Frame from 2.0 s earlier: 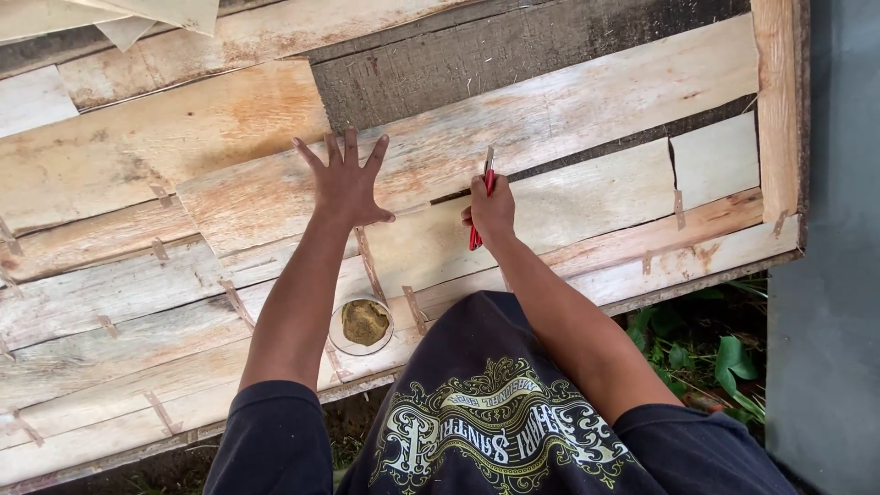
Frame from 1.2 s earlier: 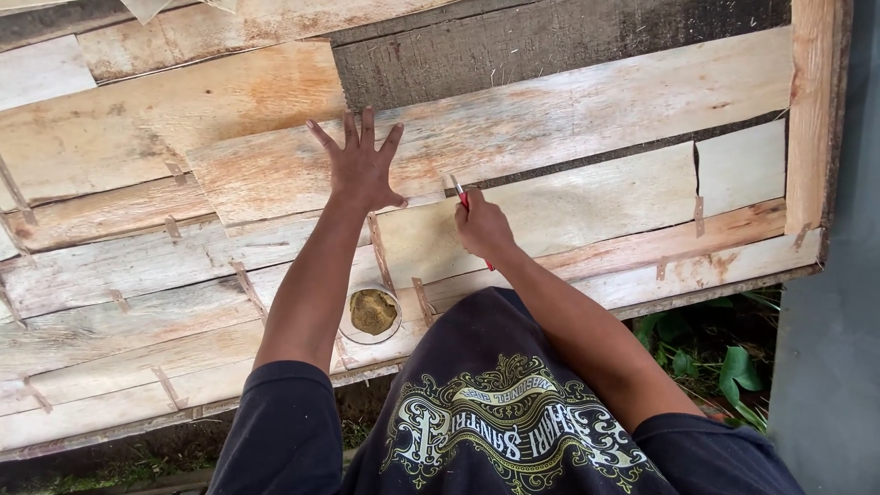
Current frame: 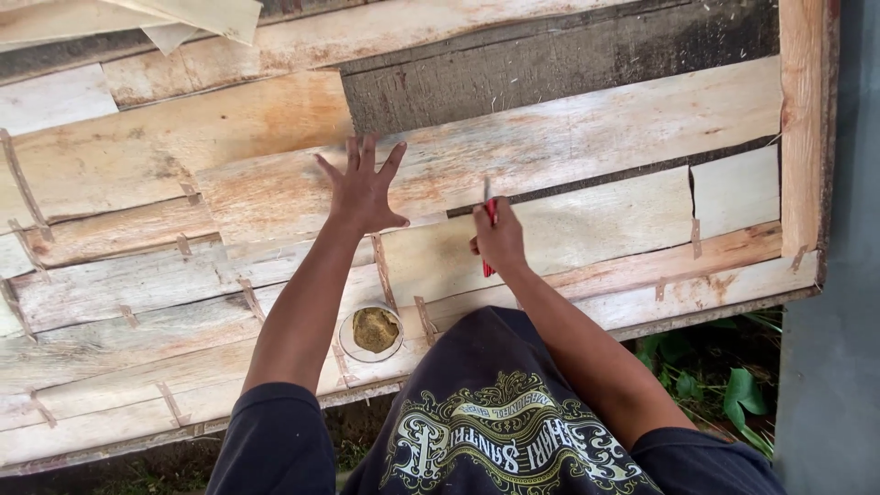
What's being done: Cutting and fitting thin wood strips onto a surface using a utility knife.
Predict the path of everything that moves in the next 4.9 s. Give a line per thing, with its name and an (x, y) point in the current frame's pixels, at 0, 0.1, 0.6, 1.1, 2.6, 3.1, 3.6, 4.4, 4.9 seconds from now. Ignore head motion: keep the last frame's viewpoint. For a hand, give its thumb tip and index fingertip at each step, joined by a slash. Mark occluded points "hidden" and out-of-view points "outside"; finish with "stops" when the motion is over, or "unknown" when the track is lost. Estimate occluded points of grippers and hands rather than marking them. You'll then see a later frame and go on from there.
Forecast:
red utility knife: (490, 217) (509, 196) (515, 154) (509, 154) (515, 147) outside outside (491, 162) (479, 191)
long pale veneer strip: (529, 148) (530, 140) (538, 91) (538, 88) (545, 85) stops
short orange wood strip: hidden hidden outside outside outside outside outside (445, 110) (425, 151)
left hand: (403, 224)/(404, 143) (402, 220)/(399, 138) (413, 177)/(407, 96) (407, 175)/(403, 102) (429, 171)/(408, 87) (470, 82)/(429, 4) (470, 84)/(428, 13) (419, 132)/(404, 102) (428, 157)/(399, 117)
right hand: (480, 209)/(482, 217) (496, 183)/(497, 190) (506, 141)/(506, 147) (489, 149)/(501, 158) (496, 147)/(505, 155) outside outside (462, 179)/(496, 149) (454, 187)/(471, 183)

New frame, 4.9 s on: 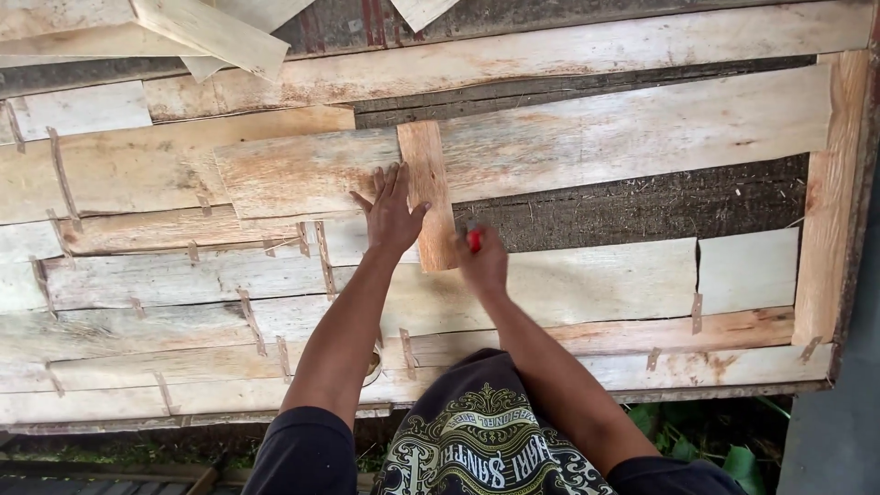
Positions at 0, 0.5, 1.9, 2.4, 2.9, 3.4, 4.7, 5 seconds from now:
red utility knife: (474, 242) (510, 209) (496, 223) (495, 223) (496, 223) (493, 230) (496, 221) (488, 155)
long pale veneer strip: (550, 144) (558, 144) (582, 153) stops
short orange wood strip: (429, 195) (428, 197) (459, 188) stops
left hand: (428, 205)/(404, 164) (424, 203)/(412, 167) (464, 203)/(462, 154) stops
right hand: (449, 237)/(469, 232) (498, 187)/(502, 193) (480, 228)/(487, 216) (481, 227)/(487, 214) (479, 228)/(486, 215) (481, 235)/(488, 219) (477, 233)/(498, 209) (481, 165)/(487, 163)

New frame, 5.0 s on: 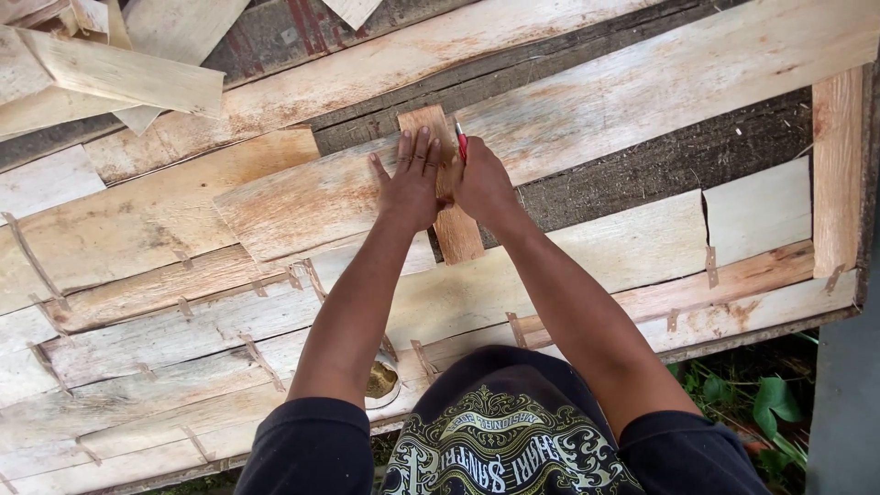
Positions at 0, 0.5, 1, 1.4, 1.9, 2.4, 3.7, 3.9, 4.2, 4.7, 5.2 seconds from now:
red utility knife: (462, 146) (453, 140) (453, 134) (452, 147) (472, 208) (484, 191) (477, 223) (485, 239) (466, 170) (457, 165) (482, 229)
right hand: (456, 158)/(462, 153) (448, 156)/(458, 153) (448, 152)/(460, 150) (453, 169)/(461, 165) (473, 228)/(478, 225) (478, 210)/(489, 210) (478, 242)/(483, 239) (486, 256)/(491, 254) (459, 188)/(472, 188) (455, 190)/(468, 183) (481, 249)/(487, 245)

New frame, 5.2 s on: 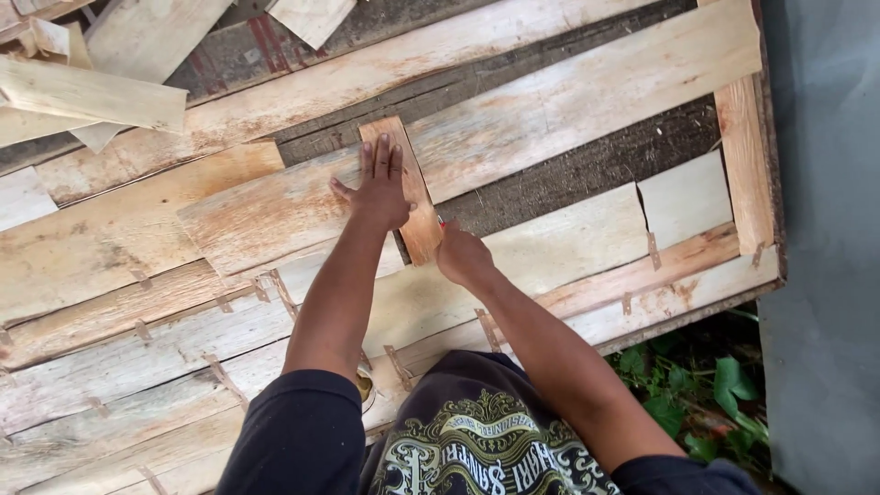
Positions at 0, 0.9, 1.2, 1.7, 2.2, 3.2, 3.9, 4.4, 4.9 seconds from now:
red utility knife: (443, 224) (434, 208) (426, 202) (398, 217) (371, 125) (530, 193) (527, 205) (566, 201) (576, 190)
long pale veneer strip: (509, 128) (509, 128) (509, 128) (509, 128) (509, 128) (584, 93) (568, 128) (561, 143) (558, 139)
short orange wood strip: (407, 190) (384, 187) (382, 188) (365, 195) (326, 93) (320, 21) stops
wide stained veneer offcut: hidden (280, 212) (281, 210) (274, 204) (203, 110) (246, 15) stops
left hand: (410, 204)/(395, 147) (352, 244)/(323, 195) (337, 240)/(322, 198) (332, 233)/(324, 204) (282, 151)/(268, 111) (399, 201)/(392, 182) (407, 220)/(385, 213) (444, 224)/(403, 214) (482, 223)/(482, 182)
right hand: (443, 242)/(449, 240) (408, 205)/(422, 209) (399, 203)/(412, 205) (370, 214)/(384, 218) (337, 121)/(354, 123) (523, 168)/(532, 167) (504, 191)/(516, 191) (546, 187)/(555, 186) (556, 179)/(562, 182)

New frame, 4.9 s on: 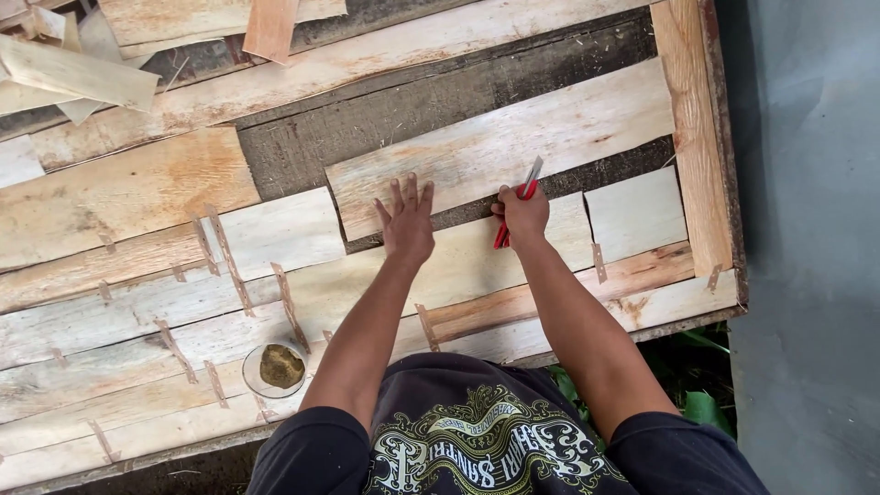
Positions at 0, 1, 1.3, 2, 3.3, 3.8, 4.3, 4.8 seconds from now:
red utility knife: (521, 199) (477, 133) (484, 142) (482, 152) (471, 151) stops
long pale veneer strip: (505, 148) (512, 144) (516, 152) (515, 162) (510, 163) (515, 162) (509, 166) (506, 166)
left hand: (427, 224)/(430, 184) (415, 226)/(428, 191) (416, 231)/(431, 195) (418, 244)/(433, 206) (413, 238)/(419, 208) (402, 243)/(418, 208) (349, 244)/(338, 216) (356, 245)/(343, 213)
right hand: (502, 187)/(508, 190) (474, 150)/(473, 112) (476, 156)/(477, 120) (474, 168)/(477, 134) (465, 164)/(466, 136) stops

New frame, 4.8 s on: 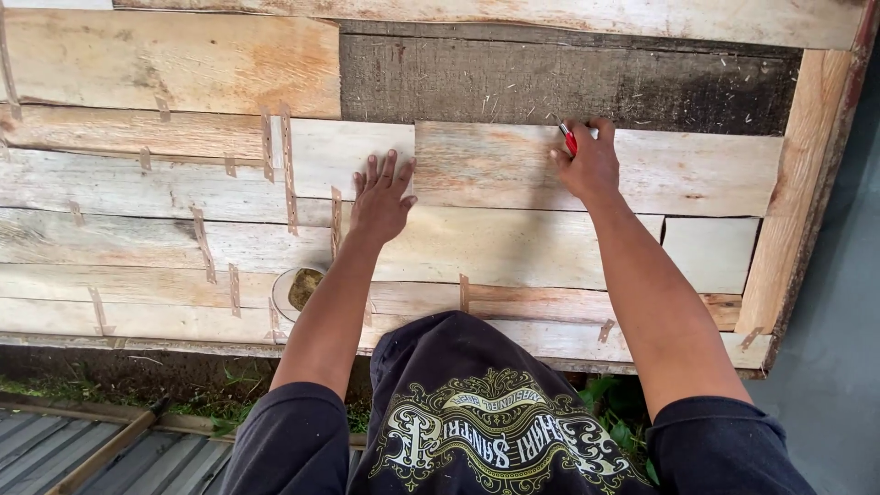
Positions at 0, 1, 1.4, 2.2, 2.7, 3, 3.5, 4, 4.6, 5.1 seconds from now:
red utility knife: (569, 140) (485, 205) (495, 176) (495, 177) (492, 174) (492, 174) (511, 184) (712, 245) stops
left hand: (415, 197)/(412, 160) (403, 207)/(416, 166) (416, 201)/(410, 160) (401, 211)/(406, 164) (407, 214)/(409, 165) (409, 212)/(409, 165) (421, 210)/(411, 165) (545, 222)/(562, 144) (565, 212)/(603, 141) (563, 212)/(601, 141)
right hand: (554, 153)/(568, 125) (484, 210)/(479, 191) (488, 222)/(486, 137) (499, 217)/(484, 147) (495, 216)/(484, 148) (495, 217)/(483, 150) (505, 222)/(504, 149) (695, 234)/(723, 234) (699, 231)/(734, 226) (701, 232)/(735, 226)

